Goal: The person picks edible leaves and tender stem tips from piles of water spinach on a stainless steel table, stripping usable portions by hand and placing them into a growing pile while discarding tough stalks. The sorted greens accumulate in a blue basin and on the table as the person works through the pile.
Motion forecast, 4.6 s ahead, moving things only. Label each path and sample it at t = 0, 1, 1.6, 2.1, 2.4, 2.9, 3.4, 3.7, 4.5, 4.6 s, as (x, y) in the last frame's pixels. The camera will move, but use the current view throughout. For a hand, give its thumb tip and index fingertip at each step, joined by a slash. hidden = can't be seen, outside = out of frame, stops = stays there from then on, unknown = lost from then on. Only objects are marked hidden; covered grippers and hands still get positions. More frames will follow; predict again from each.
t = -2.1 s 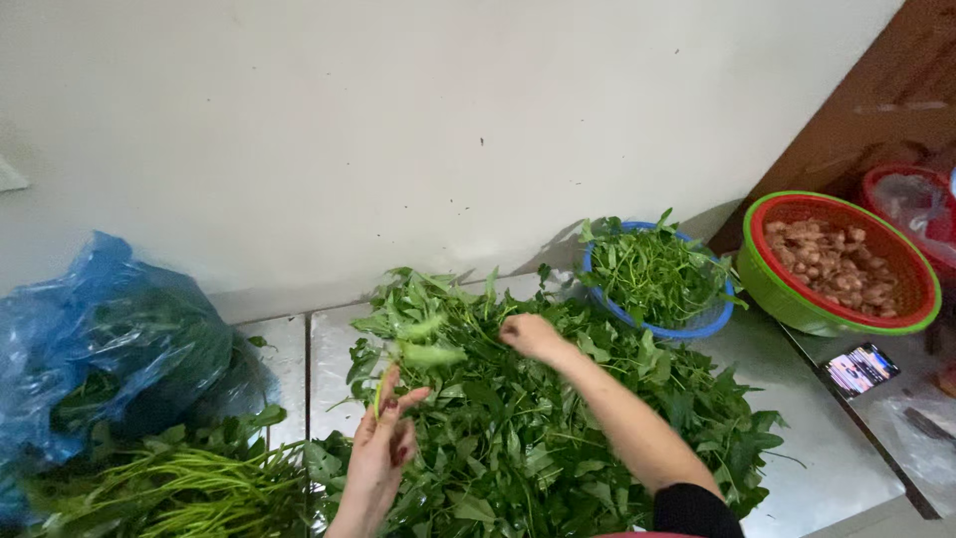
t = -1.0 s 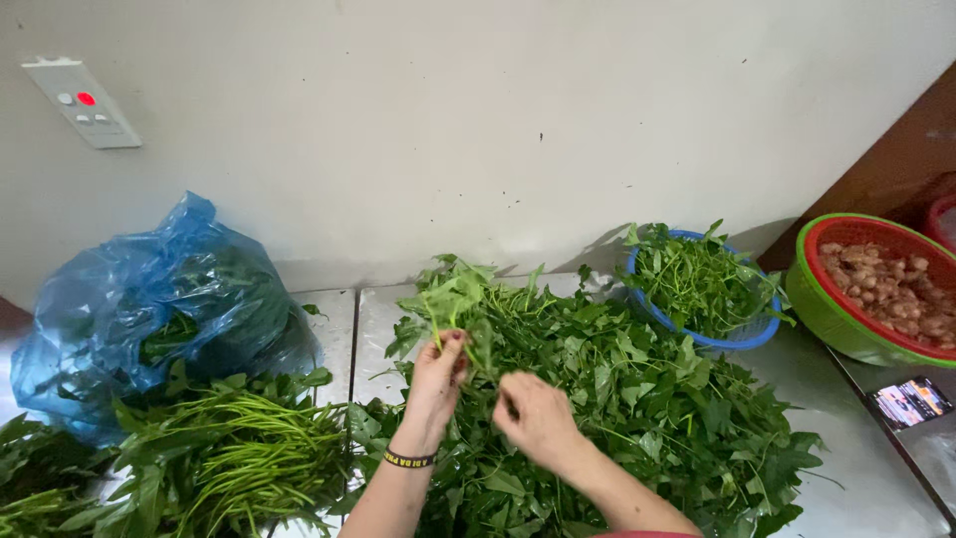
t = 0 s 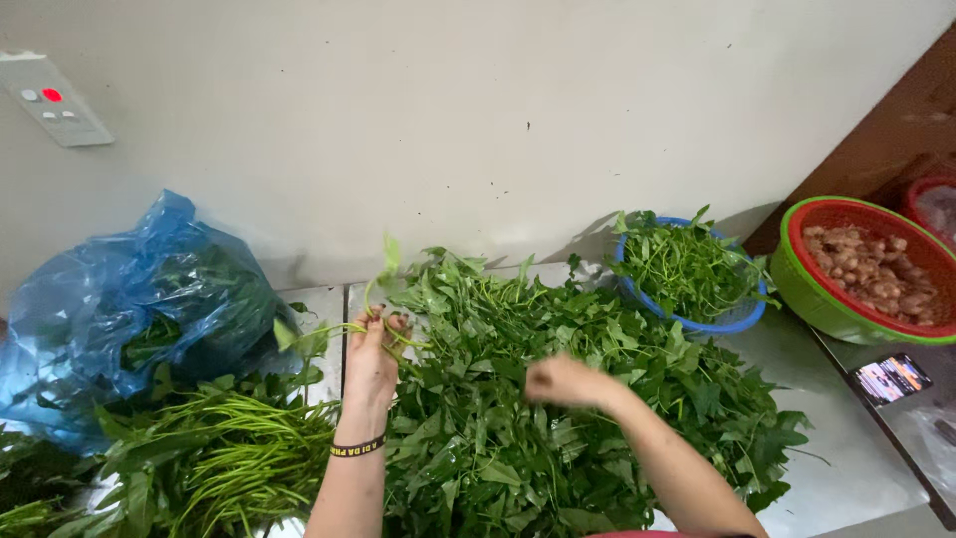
bunch of trimmed water spinach stems: (366, 321) (385, 319) (381, 327) (465, 320) (449, 317) (426, 317) (464, 317) (438, 302) (420, 312) (450, 311)
loose clump of leafy water spinach: (471, 299) (492, 295) stops
left hand: (377, 317)/(378, 311) (386, 325)/(386, 316) (397, 324)/(396, 321) (493, 338)/(486, 329) (458, 327)/(463, 322) (425, 321)/(425, 320) (482, 338)/(482, 341) (456, 310)/(455, 311) (443, 315)/(455, 321) (477, 324)/(485, 321)
right hand: (530, 393)/(532, 393) (524, 312)/(530, 295) (514, 315)/(519, 315) (489, 316)/(491, 323) (493, 349)/(491, 353) (482, 421)/(495, 422) (498, 326)/(495, 321) (483, 309)/(489, 305) (528, 334)/(534, 331) (517, 345)/(524, 341)

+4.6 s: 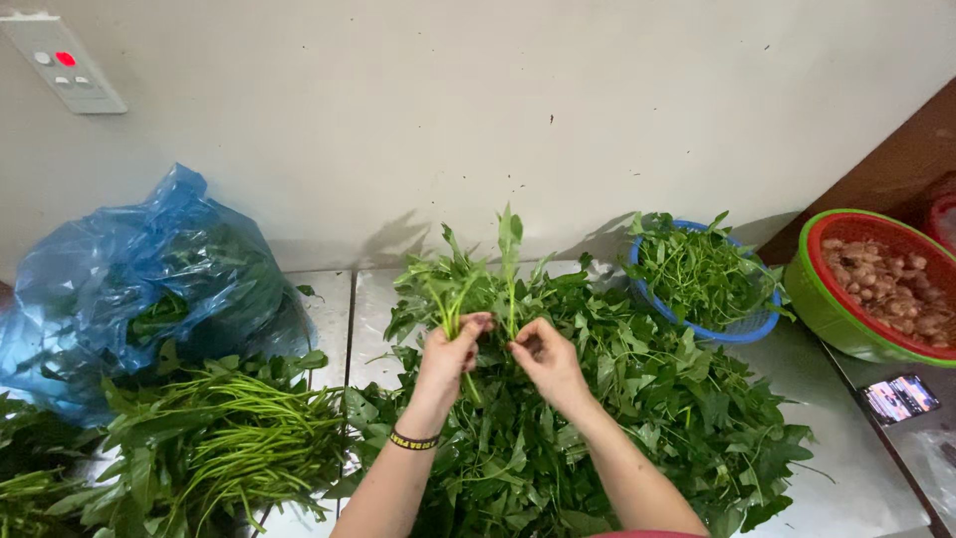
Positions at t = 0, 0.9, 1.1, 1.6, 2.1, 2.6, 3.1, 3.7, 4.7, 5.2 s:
bunch of trimmed water spinach stems: (450, 309) (436, 317) (447, 316) (410, 302) (401, 306) (332, 319) (380, 313) (485, 337) (475, 305) (491, 324)
left hand: (475, 324)/(483, 322) (458, 330)/(455, 334) (471, 336)/(469, 333) (419, 317)/(419, 315) (418, 326)/(418, 324) (350, 317)/(356, 321) (394, 318)/(410, 321) (510, 366)/(502, 359) (489, 325)/(491, 327) (501, 343)/(506, 344)
right hand: (513, 348)/(520, 345) (476, 324)/(469, 314) (480, 320)/(477, 316) (463, 386)/(459, 386) (451, 381)/(447, 365) (497, 377)/(499, 375) (549, 347)/(547, 348) (552, 369)/(552, 366) (622, 391)/(620, 383) (525, 344)/(525, 344)

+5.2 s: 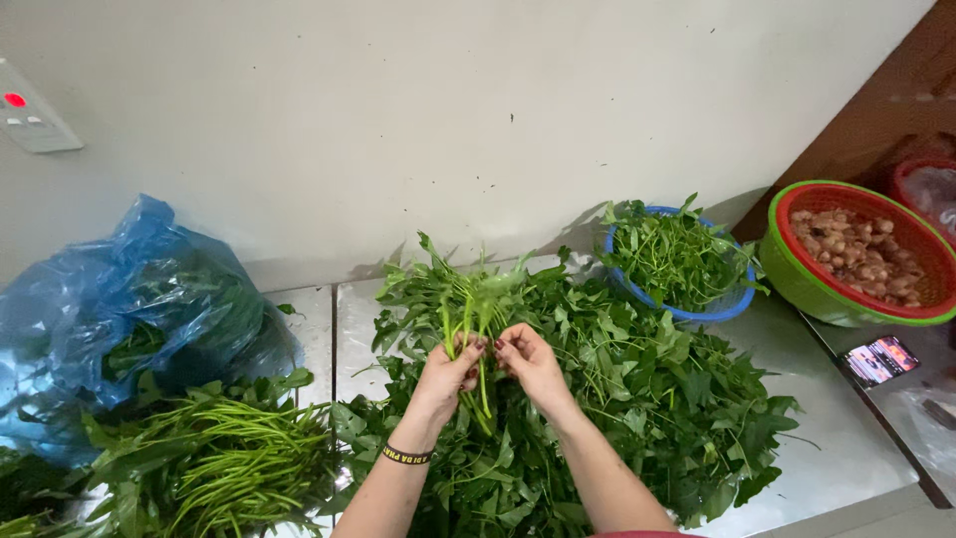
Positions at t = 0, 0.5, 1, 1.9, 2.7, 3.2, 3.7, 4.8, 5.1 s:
bunch of trimmed water spinach stems: (466, 326) (429, 312) (395, 317) (457, 326) (410, 313) (383, 312) (421, 311) (371, 308) (376, 312)
left hand: (477, 344)/(483, 344) (442, 324)/(447, 330) (417, 320)/(422, 321) (481, 343)/(483, 346) (432, 324)/(441, 323) (388, 311)/(404, 308) (445, 321)/(456, 313) (393, 311)/(399, 306) (396, 317)/(403, 315)
right hand: (501, 342)/(502, 342) (469, 406)/(472, 404) (575, 366)/(577, 364) (500, 377)/(510, 374) (526, 375)/(520, 375) (513, 316)/(518, 312) (503, 336)/(506, 333) (457, 397)/(462, 391) (476, 430)/(478, 422)

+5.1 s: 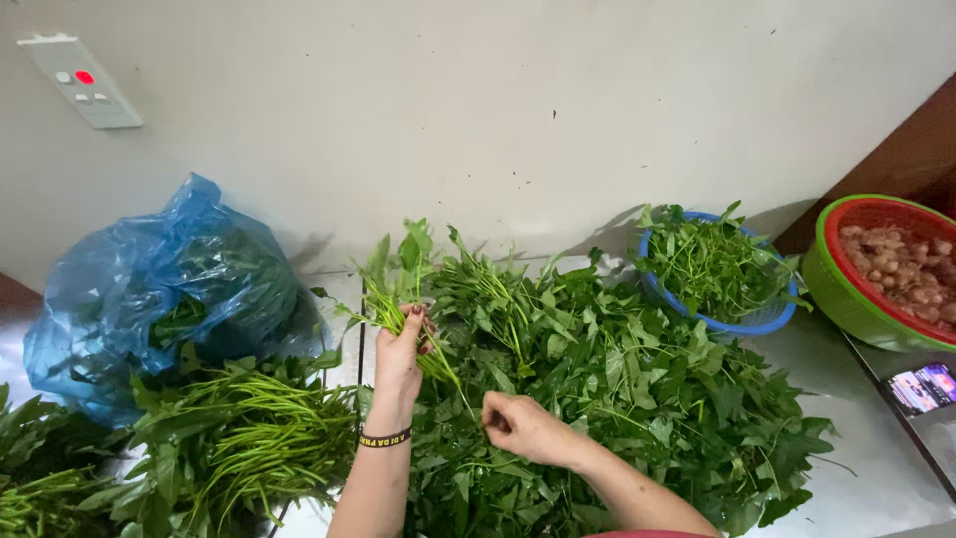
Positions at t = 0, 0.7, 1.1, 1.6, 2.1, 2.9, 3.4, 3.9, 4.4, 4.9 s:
bunch of trimmed water spinach stems: (397, 305) (403, 309) (352, 312) (384, 314) (424, 308) (383, 305) (378, 309) (412, 301) (341, 299) (296, 288)
left hand: (416, 311)/(423, 309) (423, 317)/(428, 317) (378, 312)/(389, 318) (411, 306)/(425, 306) (453, 317)/(456, 314) (410, 301)/(419, 316) (399, 302)/(403, 315) (430, 304)/(438, 310) (375, 292)/(386, 294) (342, 294)/(346, 286)
right hand: (489, 430)/(491, 421) (466, 388)/(464, 391) (494, 379)/(480, 363) (525, 305)/(529, 302) (478, 363)/(492, 351) (455, 401)/(460, 394) (486, 438)/(491, 418) (455, 339)/(467, 336) (497, 371)/(482, 359) (489, 337)/(483, 333)

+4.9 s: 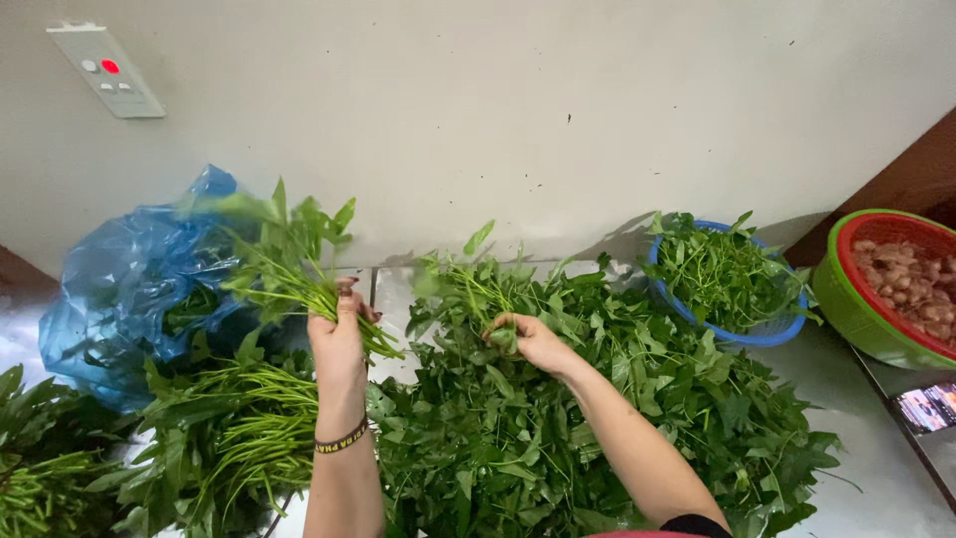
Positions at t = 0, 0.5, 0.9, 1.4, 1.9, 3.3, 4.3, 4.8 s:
bunch of trimmed water spinach stems: (306, 284) (441, 305) (436, 308) (409, 303) (415, 307) (372, 303) (412, 303) (426, 303)
left hand: (351, 291)/(355, 284) (467, 324)/(468, 323) (460, 324)/(462, 327) (430, 317)/(433, 334) (429, 321)/(432, 334) (397, 304)/(401, 301) (445, 314)/(445, 311) (443, 316)/(447, 318)
right hand: (494, 338)/(488, 335) (486, 338)/(479, 336) (490, 311)/(485, 298) (463, 396)/(462, 395) (474, 302)/(473, 298) (498, 331)/(506, 331) (470, 374)/(475, 364) (474, 358)/(475, 349)

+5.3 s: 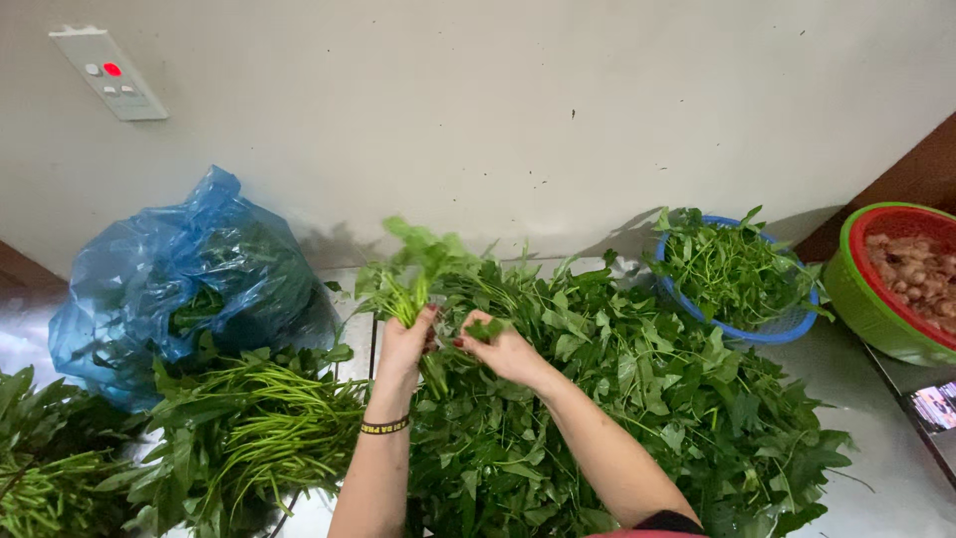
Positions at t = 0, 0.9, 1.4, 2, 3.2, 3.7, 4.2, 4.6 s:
bunch of trimmed water spinach stems: (406, 296) (342, 302) (366, 305) (448, 308) (432, 305) (426, 306) (454, 308) (373, 308)
left hand: (431, 309)/(434, 320) (362, 301)/(367, 294) (392, 302)/(398, 297) (467, 312)/(469, 310) (464, 317)/(461, 313) (444, 312)/(445, 305) (473, 330)/(477, 323) (393, 309)/(402, 302)
right hand: (460, 340)/(467, 340) (508, 362)/(504, 359) (528, 324)/(526, 324) (515, 327)/(511, 331) (493, 336)/(492, 321) (523, 382)/(530, 375) (514, 349)/(513, 347) (674, 289)/(686, 279)

